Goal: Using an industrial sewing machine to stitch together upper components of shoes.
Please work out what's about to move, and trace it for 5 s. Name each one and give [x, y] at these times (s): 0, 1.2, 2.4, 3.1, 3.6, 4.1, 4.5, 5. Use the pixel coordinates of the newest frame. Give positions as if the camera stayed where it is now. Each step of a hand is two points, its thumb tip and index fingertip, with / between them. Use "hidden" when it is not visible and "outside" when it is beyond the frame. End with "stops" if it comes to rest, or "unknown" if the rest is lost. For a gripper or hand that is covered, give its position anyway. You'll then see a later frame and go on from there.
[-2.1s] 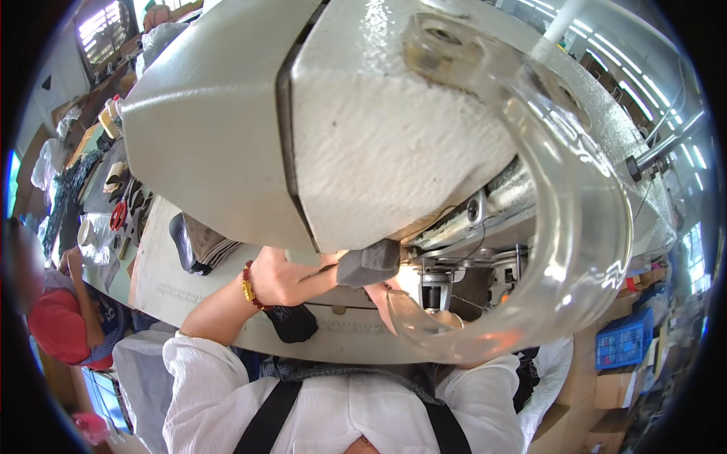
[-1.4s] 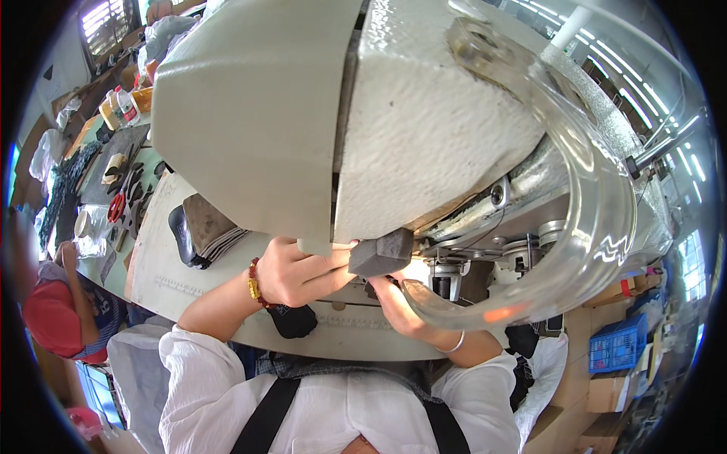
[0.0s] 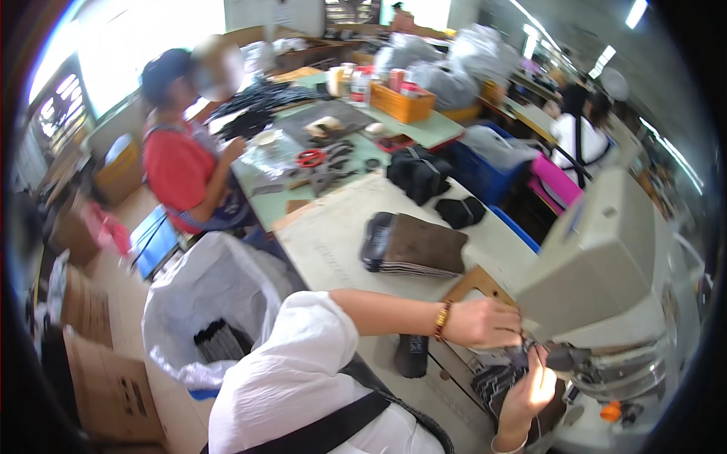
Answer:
brown shoe tongue with black end: [525, 356] [427, 207] [440, 255] stops
black printed label piece: [412, 353] [412, 353] [415, 354] [422, 357] [497, 380] [487, 376] [471, 373] [465, 372]
brown shoe tongue piece: [551, 403] [551, 403] [551, 403] [558, 391] [568, 412] [553, 384] [543, 384] [565, 378]
left hand: [503, 345]/[514, 341] [403, 186]/[416, 170] [396, 340]/[416, 339] [410, 331]/[429, 324] [478, 364]/[503, 364] [473, 357]/[484, 355] [463, 344]/[483, 343] [457, 346]/[476, 345]
right hand: [533, 370]/[534, 351] [510, 414]/[531, 389] [518, 409]/[540, 379] [531, 395]/[541, 371] [481, 404]/[496, 375] [516, 393]/[513, 371] [502, 397]/[500, 375] [530, 392]/[520, 366]

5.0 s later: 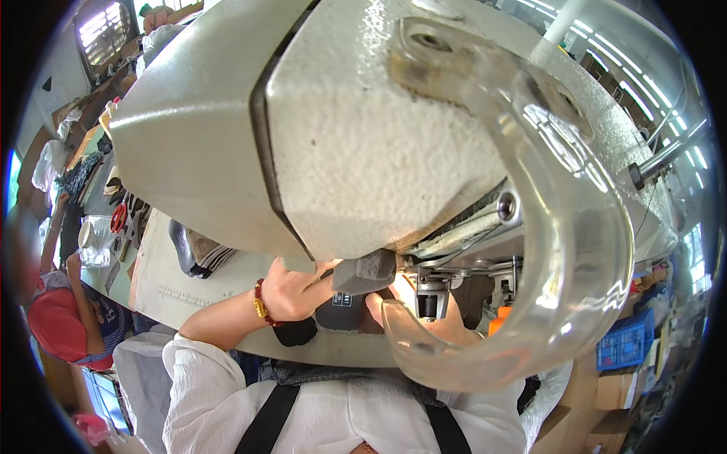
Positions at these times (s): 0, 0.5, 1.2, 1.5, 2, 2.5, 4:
black printed label piece: [342, 308] [339, 302] [338, 296] [324, 289] [337, 301] [340, 304] hidden
brown shoe tongue piece: [373, 317] [370, 316] [373, 308] [373, 307] [375, 302] [376, 301] hidden
left hand: [324, 283]/[339, 269] [326, 277]/[340, 264] [336, 272]/[352, 259] [338, 279]/[348, 261] [331, 283]/[343, 279] [336, 288]/[348, 281] [322, 269]/[335, 265]
right hand: [423, 285]/[387, 268] [392, 302]/[372, 279] [385, 317]/[365, 283] [398, 310]/[365, 286] [390, 319]/[380, 312] [386, 319]/[380, 310] [401, 275]/[361, 272]

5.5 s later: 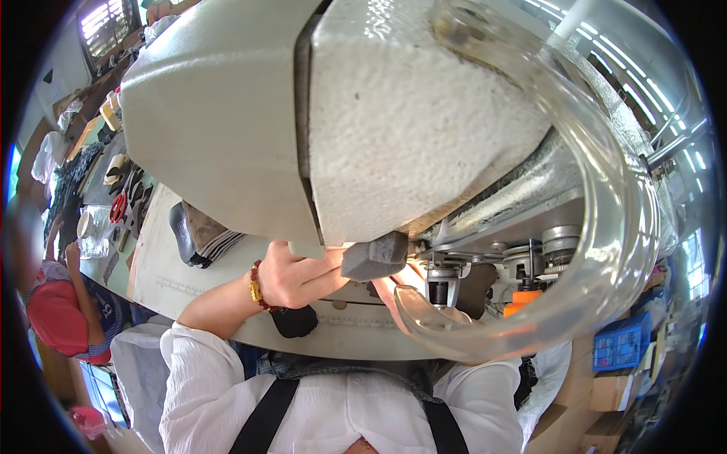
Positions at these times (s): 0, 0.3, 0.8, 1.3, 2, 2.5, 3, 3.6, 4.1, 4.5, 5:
black printed label piece: hidden hidden hidden hidden [189, 200] [187, 232] [182, 225] [203, 260] [206, 264] [184, 215] [193, 223]
brown shoe tongue piece: hidden hidden hidden hidden [211, 183] [216, 207] [204, 223] [250, 272] [252, 260] [213, 202] [222, 198]
left hand: [330, 267]/[339, 265] [337, 252]/[337, 242] [330, 245]/[335, 233] [336, 233]/[343, 221] [205, 198]/[197, 171] [191, 236]/[193, 217] [192, 267]/[205, 248] [277, 308]/[286, 287] [253, 239]/[251, 221] [216, 177]/[220, 167] [225, 172]/[224, 169]
right hand: [393, 274]/[377, 260] [389, 271]/[381, 256] [396, 263]/[389, 245] [416, 283]/[402, 255] [439, 303]/[439, 272] [437, 303]/[437, 272] [443, 291]/[446, 267] [438, 283]/[436, 251] [438, 282]/[437, 250] [436, 290]/[439, 248] [294, 320]/[284, 300]

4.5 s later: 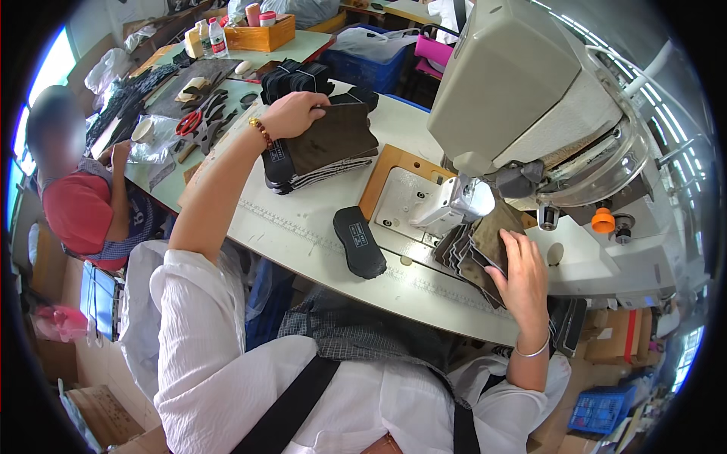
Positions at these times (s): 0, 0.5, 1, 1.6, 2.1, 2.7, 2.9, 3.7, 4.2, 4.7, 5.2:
black printed label piece: [359, 241] [359, 241] [359, 241] [359, 241] [365, 254] [363, 247] [402, 216] [431, 249] [424, 252] stops
brown shoe tongue piece: [500, 230] [500, 230] [500, 230] [500, 230] [500, 230] [504, 229] [519, 243] [475, 248] stops
left hand: [323, 116]/[327, 110] [327, 117]/[323, 115] [344, 127]/[324, 130] [340, 121]/[340, 102] [346, 257]/[356, 246] [341, 229]/[363, 214] [373, 208]/[404, 194] [424, 225]/[437, 216] [416, 226]/[430, 221] [417, 227]/[426, 218] [419, 223]/[431, 214]
right hand: [490, 270]/[505, 232] [369, 260]/[369, 237] [308, 175]/[318, 175] [499, 268]/[516, 235] [489, 270]/[504, 233] [506, 256]/[504, 226] [504, 263]/[507, 231] [483, 249]/[467, 222] [479, 250]/[468, 228] [461, 269]/[457, 242] [453, 264]/[453, 233]

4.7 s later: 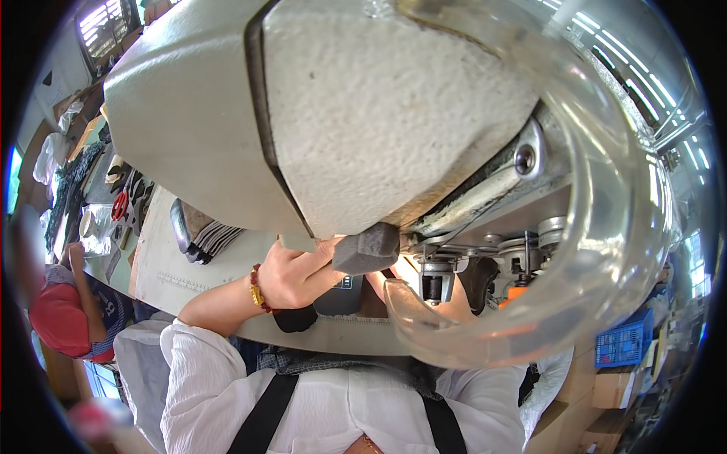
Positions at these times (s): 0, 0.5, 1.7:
black printed label piece: [340, 294] [341, 294] [333, 278]
left hand: [332, 269]/[336, 259] [332, 264]/[339, 253] [329, 259]/[347, 244]
right hand: [388, 307]/[375, 278] [380, 300]/[368, 269] [401, 292]/[369, 264]

